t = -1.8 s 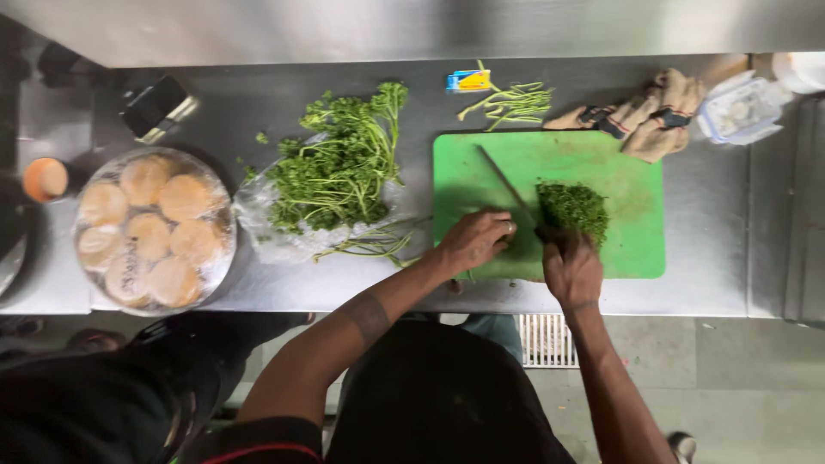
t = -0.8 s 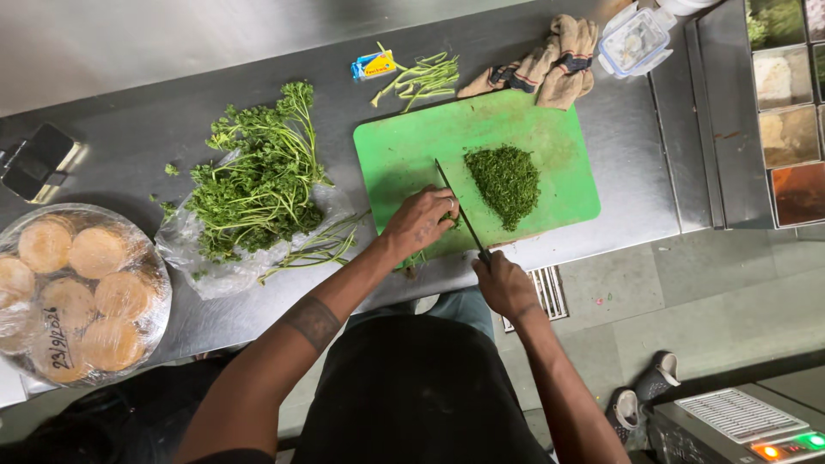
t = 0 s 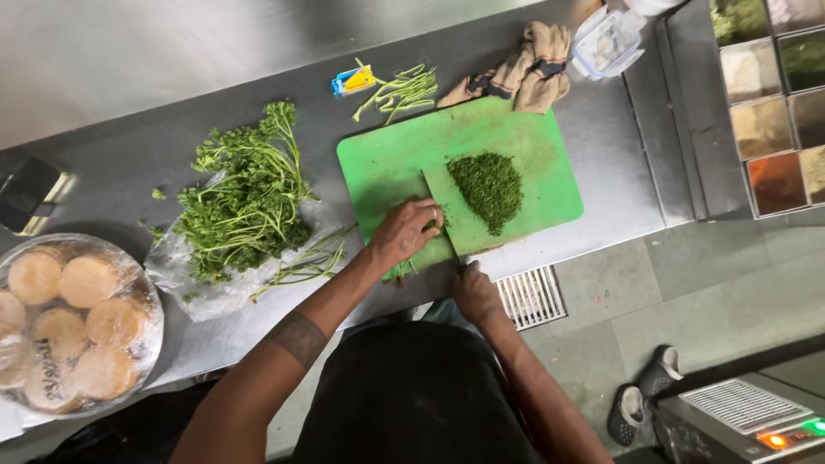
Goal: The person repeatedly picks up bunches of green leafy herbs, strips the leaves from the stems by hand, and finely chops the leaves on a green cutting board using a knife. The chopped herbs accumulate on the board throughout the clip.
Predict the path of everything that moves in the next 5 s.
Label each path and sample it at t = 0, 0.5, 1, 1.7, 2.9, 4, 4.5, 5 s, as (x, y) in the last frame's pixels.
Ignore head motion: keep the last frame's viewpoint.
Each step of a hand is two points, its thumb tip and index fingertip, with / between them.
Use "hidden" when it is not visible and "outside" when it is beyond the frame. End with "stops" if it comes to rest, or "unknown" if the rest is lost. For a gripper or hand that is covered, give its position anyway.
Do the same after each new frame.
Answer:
long kitchen knife with black handle: (446, 232) (452, 243) (448, 229) (444, 231) (449, 237) hidden hidden (424, 185)
left hand: (439, 235)/(436, 225) (439, 235)/(437, 224) (438, 236)/(435, 224) (440, 236)/(437, 225) (437, 235)/(436, 225) (423, 231)/(419, 220) stops
right hand: (465, 278)/(484, 269) (460, 286)/(477, 283) (458, 293)/(467, 277) (454, 278)/(474, 270) (460, 283)/(480, 274) unknown

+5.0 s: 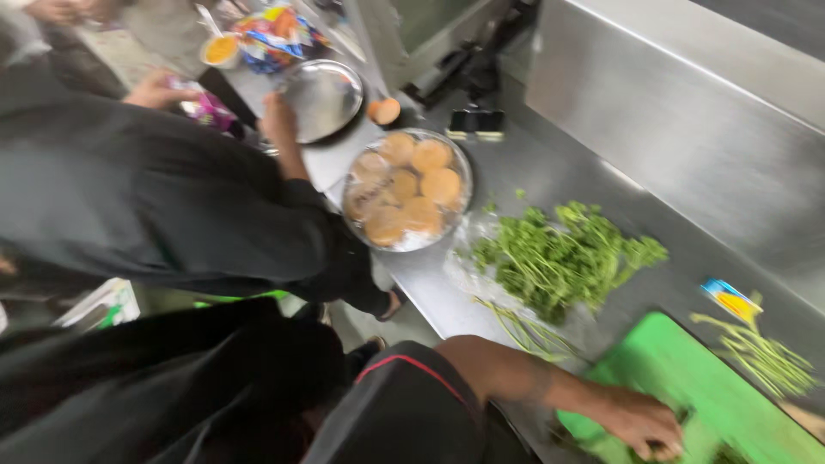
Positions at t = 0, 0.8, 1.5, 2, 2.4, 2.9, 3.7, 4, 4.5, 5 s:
long kitchen knife with black handle: (679, 425) (657, 458) outside outside outside outside stops
small bunch of green herb sprigs: (638, 446) (646, 427) (659, 433) (664, 441) (669, 449) (670, 447) (662, 453) stops
left hand: (637, 455)/(647, 447) (664, 448)/(678, 443) (671, 452)/(685, 445) (674, 458)/(688, 451) outside/(692, 459) outside/(704, 461) (680, 453)/(694, 463) (683, 459)/(689, 458) (677, 453)/(691, 452) (678, 451)/(689, 447)
right hand: (589, 453)/(594, 444) outside outside outside outside outside outside outside outside outside

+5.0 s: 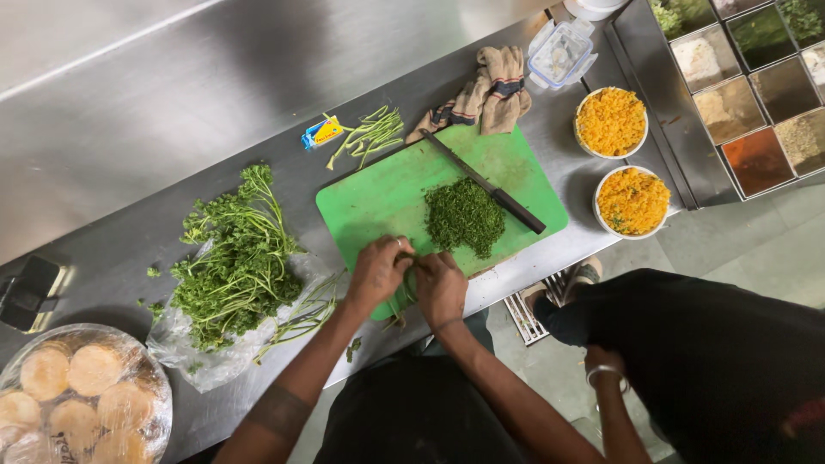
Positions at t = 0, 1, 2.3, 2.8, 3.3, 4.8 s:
right hand: (419, 266)/(421, 261) (420, 267)/(420, 260) (428, 266)/(426, 259) (422, 264)/(422, 257) (422, 266)/(424, 258) (497, 241)/(506, 240)

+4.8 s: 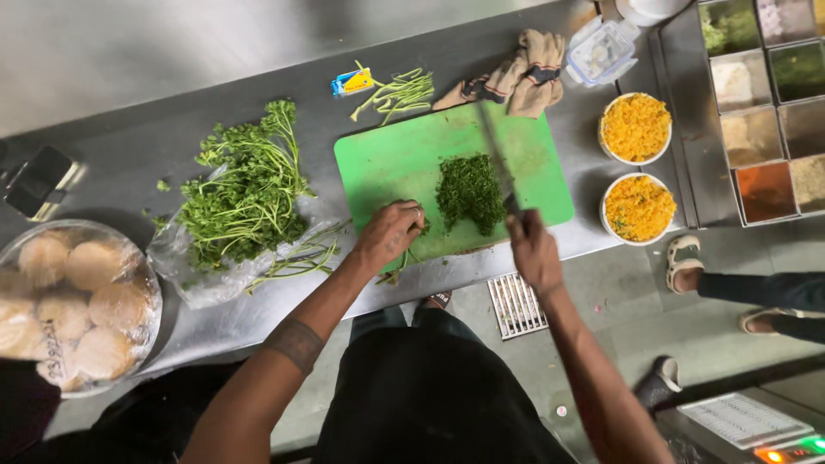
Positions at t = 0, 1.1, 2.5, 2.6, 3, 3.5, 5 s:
long kitchen knife with black handle: (500, 168) (443, 242) (444, 242) (437, 229) (436, 227) (433, 231) (425, 220)
right hand: (513, 226)/(521, 226) (458, 291)/(474, 289) (455, 293)/(467, 284) (452, 294)/(459, 287) (445, 292)/(457, 289) (442, 284)/(461, 271) (432, 274)/(455, 268)

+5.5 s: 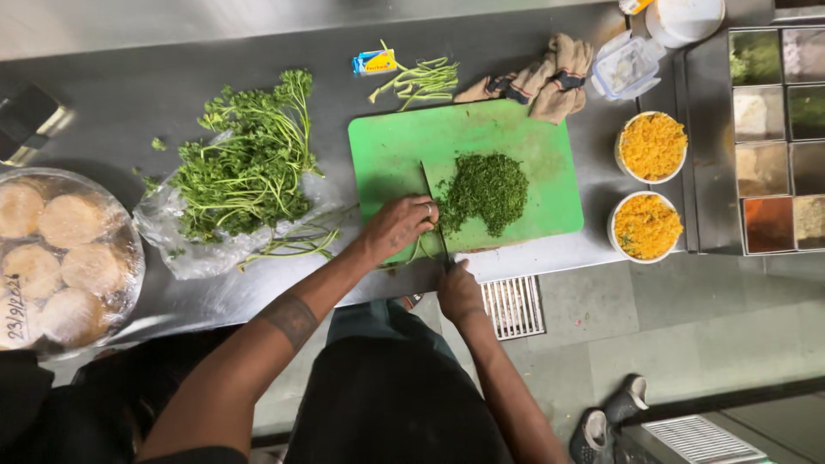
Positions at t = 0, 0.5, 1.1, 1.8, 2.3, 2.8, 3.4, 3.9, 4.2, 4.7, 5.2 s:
long kitchen knife with black handle: (437, 220) (448, 234) (446, 231) (436, 220) (447, 233) (442, 227) stops
right hand: (446, 275)/(473, 264) (445, 280)/(467, 273) (445, 284)/(471, 276) (444, 275)/(463, 270) (447, 279)/(471, 272) (450, 280)/(478, 265) (448, 283)/(469, 271) (447, 283)/(470, 277) (446, 277)/(466, 274) (449, 286)/(471, 282) (449, 283)/(475, 275)

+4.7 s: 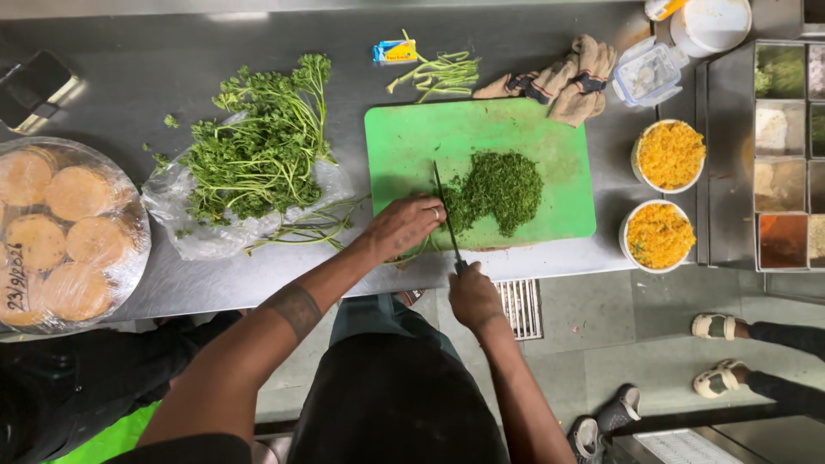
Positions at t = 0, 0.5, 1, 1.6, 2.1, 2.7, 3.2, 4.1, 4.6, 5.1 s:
long kitchen knife with black handle: (450, 224) (447, 219) (453, 230) (456, 217) (451, 206) (451, 223) (456, 222) (453, 213) (447, 219) (443, 219)
small bunch of green herb sprigs: (425, 235) (425, 231) (427, 236) (429, 233) (419, 229) (425, 225) (427, 217) stops
right hand: (454, 278)/(475, 275) (454, 275)/(480, 268) (451, 279)/(475, 274) (453, 265)/(467, 267) (428, 239)/(425, 231) (454, 270)/(469, 275) (453, 289)/(468, 285) (454, 285)/(472, 273) (450, 281)/(473, 268) (446, 273)/(464, 270)

